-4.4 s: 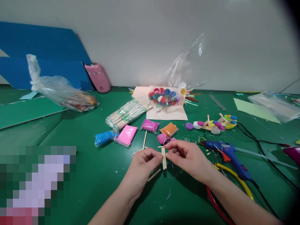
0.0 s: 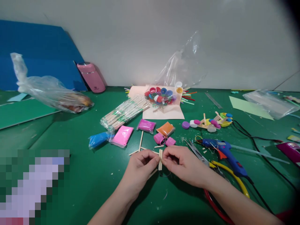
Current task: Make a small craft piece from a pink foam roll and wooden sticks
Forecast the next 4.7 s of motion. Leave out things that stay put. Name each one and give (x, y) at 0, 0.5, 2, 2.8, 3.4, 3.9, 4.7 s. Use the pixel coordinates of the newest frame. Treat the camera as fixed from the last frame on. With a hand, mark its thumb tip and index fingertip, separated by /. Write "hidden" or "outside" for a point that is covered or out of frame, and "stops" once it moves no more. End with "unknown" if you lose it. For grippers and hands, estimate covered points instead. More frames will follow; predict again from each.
bundle of short wooden sticks: (160, 160) (152, 151) (151, 149) (153, 151) (157, 155) (174, 163) (162, 156)
blue hot glue gun: (224, 151) (224, 151) (226, 152) (241, 150) (211, 151) (200, 161) (219, 157)
yellow rubber band: (198, 139) (198, 139) (198, 139) (204, 134) (183, 141) (170, 153) (183, 164)
left hand: (159, 156)/(158, 161) (149, 148)/(148, 152) (148, 144)/(147, 150) (151, 147)/(149, 152) (153, 151)/(153, 154) (169, 161)/(172, 162) (158, 152)/(158, 157)
right hand: (161, 159)/(164, 165) (158, 169)/(155, 170) (231, 162)/(235, 155) (237, 161)/(231, 160) (213, 157)/(204, 160) (201, 166)/(194, 167) (214, 170)/(209, 169)

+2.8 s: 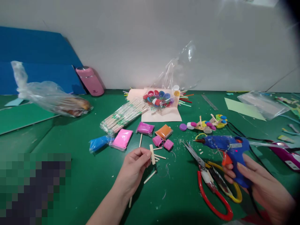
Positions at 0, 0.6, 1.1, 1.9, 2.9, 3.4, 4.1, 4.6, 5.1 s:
bundle of short wooden sticks: (152, 154) (155, 158) (172, 165) (160, 159) (156, 159) stops
blue hot glue gun: (232, 152) (205, 154) (194, 164) (212, 160) (196, 160) (197, 160) (197, 162) (198, 165) (198, 167)
yellow rubber band: (200, 137) (180, 144) (168, 155) (180, 166) stops
left hand: (150, 151)/(148, 156) (152, 154)/(152, 158) (167, 164)/(170, 165) (157, 155)/(157, 160) (153, 155)/(152, 160) stops
right hand: (229, 162)/(225, 161) (207, 159)/(199, 162) (197, 167)/(190, 169) (208, 171)/(204, 170) (194, 173)/(189, 169) (194, 176)/(190, 171) (194, 178)/(189, 172) (196, 181)/(190, 175) (196, 182)/(190, 173)

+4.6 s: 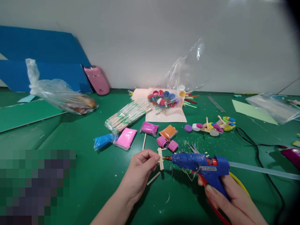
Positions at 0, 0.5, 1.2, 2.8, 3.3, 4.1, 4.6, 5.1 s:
bundle of short wooden sticks: (161, 159) (160, 158) (160, 159) (160, 158) (160, 158) (149, 149) (145, 145) (158, 157)
short wooden stick: (153, 179) (153, 179) (153, 179) (153, 179) (153, 179) (153, 179) (163, 170) (173, 160)
blue hot glue gun: (206, 168) (207, 170) (208, 171) hidden (216, 160) (227, 156) stops
left hand: (157, 154)/(156, 160) (157, 154)/(155, 159) (157, 154)/(155, 159) (156, 154)/(154, 159) (157, 154)/(155, 160) (145, 146)/(144, 150) (141, 143)/(140, 145) (155, 152)/(154, 158)

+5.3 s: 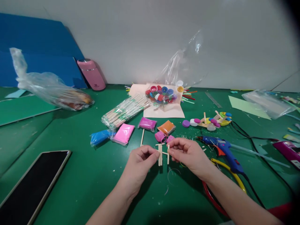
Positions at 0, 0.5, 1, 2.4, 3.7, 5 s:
bundle of short wooden sticks: (160, 155) (161, 157) (161, 157) (162, 157) (163, 159) (163, 160)
right hand: (164, 149)/(165, 147) (160, 152)/(161, 149) (160, 152)/(160, 149) (159, 154)/(160, 151) (159, 152)/(162, 154) (161, 153)/(162, 156)

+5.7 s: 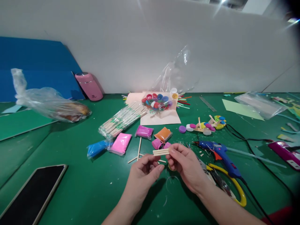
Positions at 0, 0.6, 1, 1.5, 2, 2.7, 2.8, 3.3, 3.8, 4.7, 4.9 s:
bundle of short wooden sticks: (161, 152) (152, 159) (152, 162) (156, 164) (157, 164) (161, 167) (162, 166) (160, 166) (158, 162) (153, 157) (153, 158)
left hand: (162, 163)/(160, 158) (154, 158)/(156, 162) (152, 158)/(155, 163) (157, 161)/(158, 169) (157, 161)/(159, 169) (164, 168)/(166, 174) (165, 170)/(167, 172) (163, 165)/(165, 173) (161, 161)/(163, 165) (155, 155)/(158, 156) (155, 156)/(158, 157)
right hand: (165, 147)/(166, 152) (153, 165)/(151, 166) (155, 175)/(155, 168) (155, 174)/(160, 171) (155, 177)/(162, 171) (159, 163)/(160, 163) (159, 162)/(161, 163) (191, 157)/(189, 152) (227, 162)/(228, 155) (221, 177)/(217, 168) (219, 179)/(214, 168)

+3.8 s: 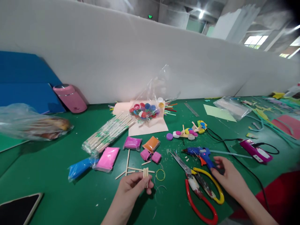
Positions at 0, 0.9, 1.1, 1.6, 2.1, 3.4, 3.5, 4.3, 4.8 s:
bundle of short wooden sticks: (146, 176) (141, 172) (141, 172) (141, 173) (141, 172) (140, 180) (139, 178) (141, 179) (144, 187)
red-handled scissors: (193, 182) (193, 182) (193, 182) (193, 182) (193, 182) (193, 177) (191, 176) (195, 177) (191, 177)
left hand: (149, 175)/(151, 178) (143, 170)/(146, 170) (143, 170)/(147, 170) (143, 170)/(146, 170) (142, 170)/(146, 169) (142, 184)/(144, 171) (143, 186)/(145, 172) (146, 189)/(152, 173) (143, 204)/(156, 181)
right hand: (209, 165)/(209, 158) (204, 180)/(200, 172) (203, 183)/(198, 172) (204, 168)/(204, 161) (207, 159)/(208, 157) (182, 187)/(184, 170) (179, 185)/(180, 169) (196, 184)/(198, 170) (150, 180)/(146, 175)

